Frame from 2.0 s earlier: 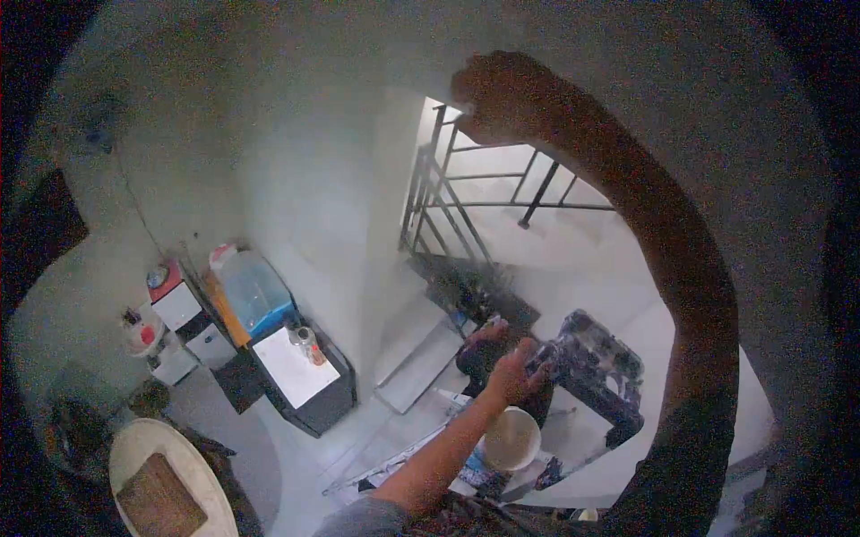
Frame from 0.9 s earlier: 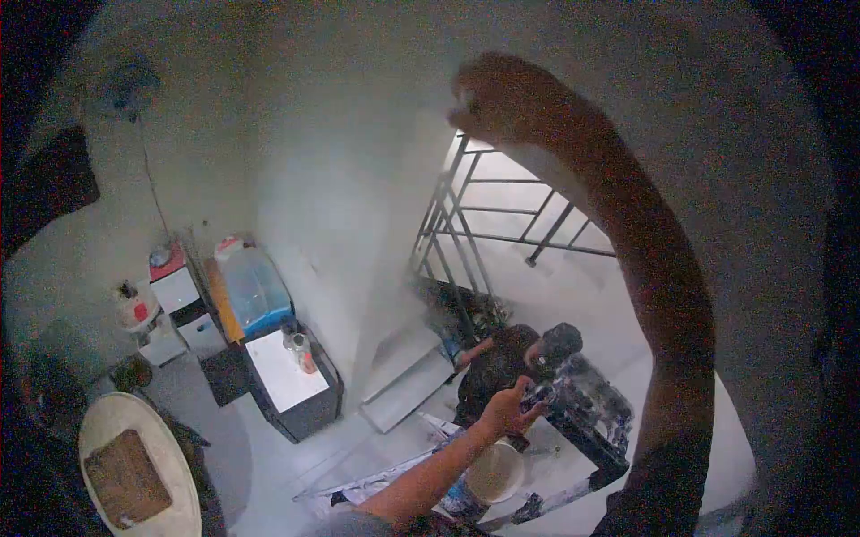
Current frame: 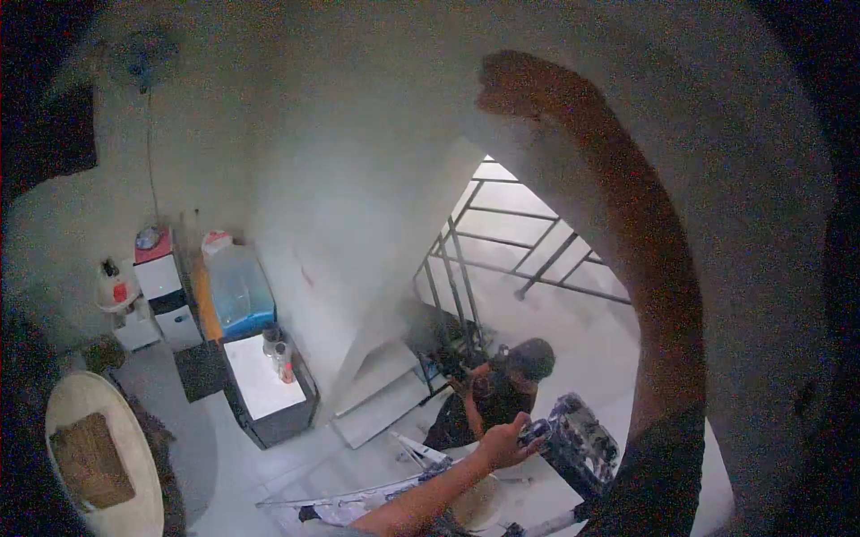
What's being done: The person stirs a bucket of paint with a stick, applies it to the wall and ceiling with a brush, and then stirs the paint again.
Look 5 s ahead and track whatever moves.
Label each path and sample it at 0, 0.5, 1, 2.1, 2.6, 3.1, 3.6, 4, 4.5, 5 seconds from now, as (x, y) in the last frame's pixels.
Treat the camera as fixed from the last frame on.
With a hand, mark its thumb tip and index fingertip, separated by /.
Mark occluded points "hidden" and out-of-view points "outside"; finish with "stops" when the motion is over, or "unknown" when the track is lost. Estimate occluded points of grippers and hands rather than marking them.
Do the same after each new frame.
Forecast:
paintbrush with pale handle: (481, 89) (511, 84) (593, 135) (523, 5) (520, 8) (517, 11) hidden hidden hidden (550, 509)
left hand: (538, 443)/(526, 421) (538, 440)/(525, 421) (541, 439)/(527, 420) (538, 433)/(532, 398) (537, 440)/(523, 420) (537, 440)/(523, 423) (537, 440)/(521, 420) (535, 443)/(525, 419) (529, 442)/(523, 414) (535, 435)/(526, 424)
right hand: (505, 115)/(498, 99) (504, 101)/(510, 94) (569, 148)/(574, 127) (521, 13)/outside (478, 46)/(487, 25) (497, 29)/(512, 23) (471, 47)/(481, 32) (455, 24)/(462, 22) (404, 219)/(408, 210) (558, 509)/(554, 509)

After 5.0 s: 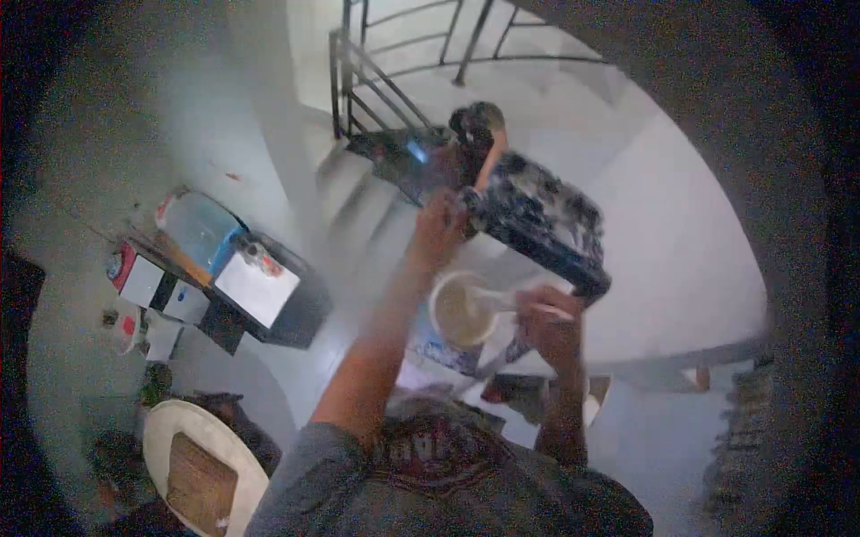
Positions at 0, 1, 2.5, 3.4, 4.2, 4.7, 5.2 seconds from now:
paintbrush with pale handle: (508, 302) (485, 308) (486, 320) outside hidden hidden hidden
left hand: (467, 208)/(456, 199) (461, 202)/(458, 199) (470, 217)/(453, 190) (465, 212)/(447, 204) (475, 219)/(462, 207) (462, 224)/(452, 212) (485, 235)/(477, 217)
right hand: (518, 301)/(516, 302) (492, 319)/(493, 316) (514, 330)/(516, 327) outside unknown

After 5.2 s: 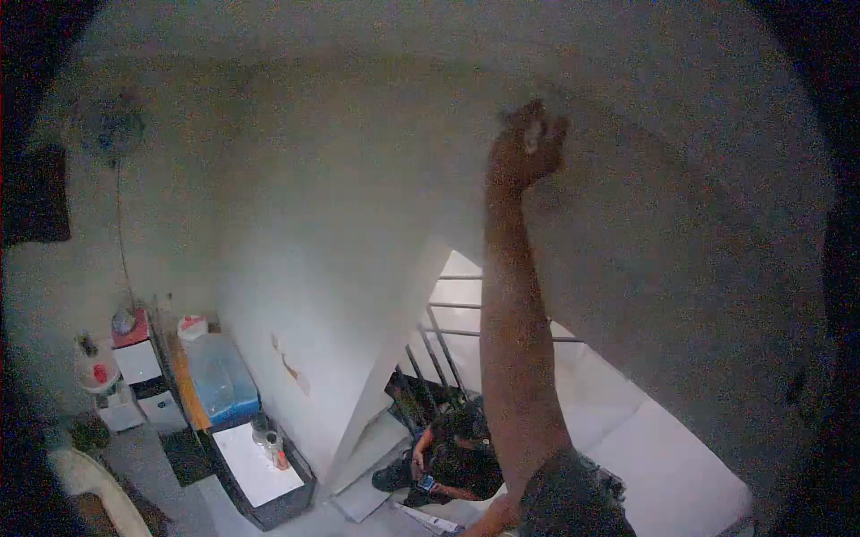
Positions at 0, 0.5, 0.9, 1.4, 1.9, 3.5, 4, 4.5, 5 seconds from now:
paintbrush with pale handle: (533, 129) (523, 120) (502, 97) (507, 94) (536, 127) (446, 122) (430, 132) (404, 172) hidden
left hand: (529, 504)/(525, 489) (507, 504)/(512, 491) (536, 506)/(536, 485) (530, 505)/(528, 486) (539, 503)/(536, 489) stops
right hand: (512, 108)/(526, 106) (523, 107)/(545, 101) (484, 86)/(514, 76) (517, 82)/(515, 74) (514, 110)/(534, 101) (454, 140)/(448, 120) (425, 159)/(430, 122) (399, 203)/(405, 178) (412, 225)/(414, 217)

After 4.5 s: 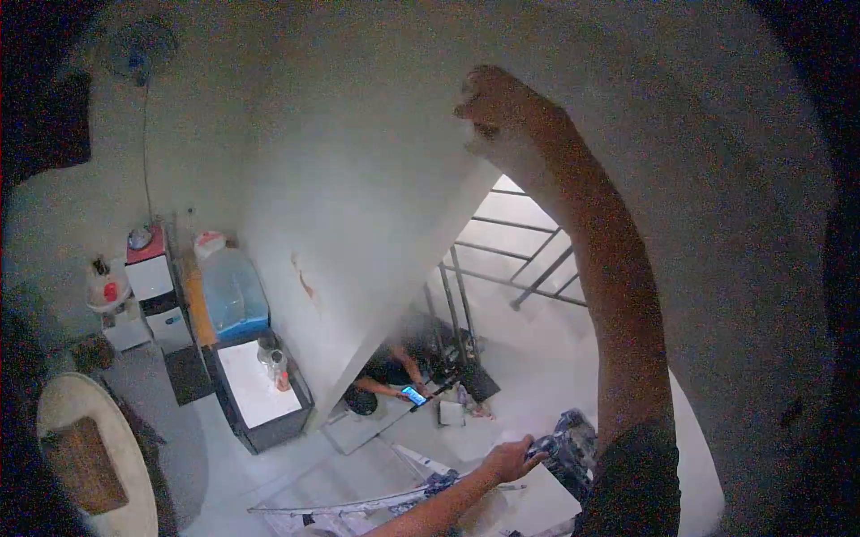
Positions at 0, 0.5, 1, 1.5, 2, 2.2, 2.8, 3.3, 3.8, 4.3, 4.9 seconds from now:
paintbrush with pale handle: (469, 89) hidden hidden hidden (569, 48) (562, 48) (542, 50) (522, 52) (535, 55) (548, 58) (583, 37)
right hand: (461, 117)/(468, 95) (469, 143)/(471, 136) (465, 146)/(467, 142) (446, 178)/(450, 168) (548, 58)/(558, 45) (506, 115)/(511, 94) (488, 119)/(493, 107) (518, 62)/(527, 41) (537, 33)/(556, 20) (543, 54)/(557, 40) (567, 37)/(583, 36)

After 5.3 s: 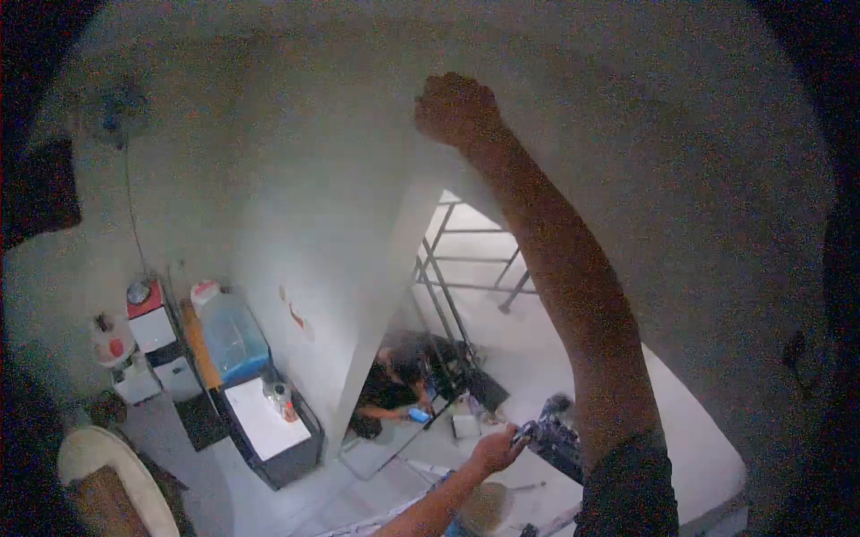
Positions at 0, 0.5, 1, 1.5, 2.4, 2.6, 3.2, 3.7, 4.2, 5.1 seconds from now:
paintbrush with pale handle: hidden hidden hidden hidden (559, 414) (564, 435) (554, 526) (515, 516) (503, 513) (509, 510)
right hand: (425, 102)/(438, 92) (425, 144)/(445, 130) (426, 165)/(436, 146) (426, 200)/(434, 179) (542, 396)/(535, 385) (558, 449)/(567, 433) (549, 535)/(560, 520) (510, 522)/(509, 520) (506, 510)/(508, 515) (515, 511)/(512, 511)

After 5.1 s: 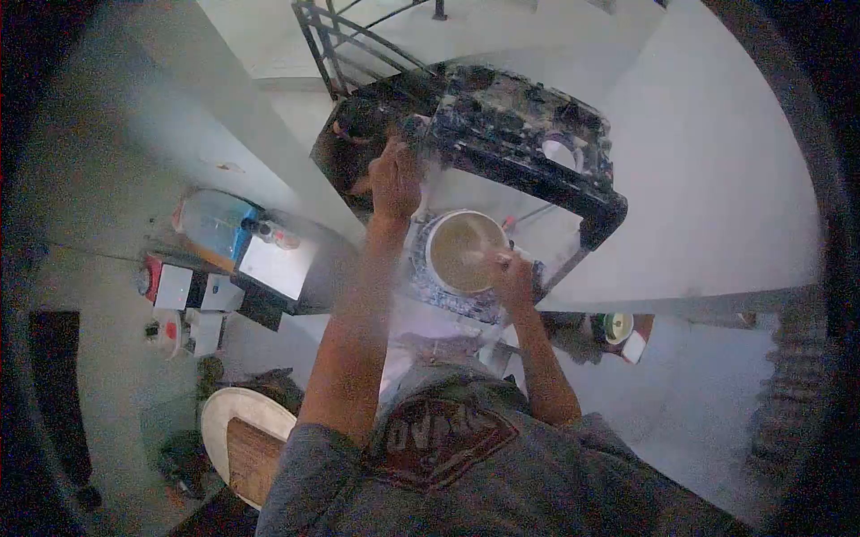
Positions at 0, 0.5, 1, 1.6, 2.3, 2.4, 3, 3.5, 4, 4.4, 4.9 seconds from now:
paintbrush with pale handle: (484, 256) (489, 273) (478, 290) (574, 239) hidden hidden hidden hidden hidden hidden hidden
left hand: (406, 145)/(414, 146) (401, 148)/(413, 150) (423, 161)/(414, 150) (409, 152)/(406, 144) stops
right hand: (490, 257)/(490, 256) (502, 300)/(502, 291) (478, 320)/(491, 310) (607, 320)/(604, 292) unknown

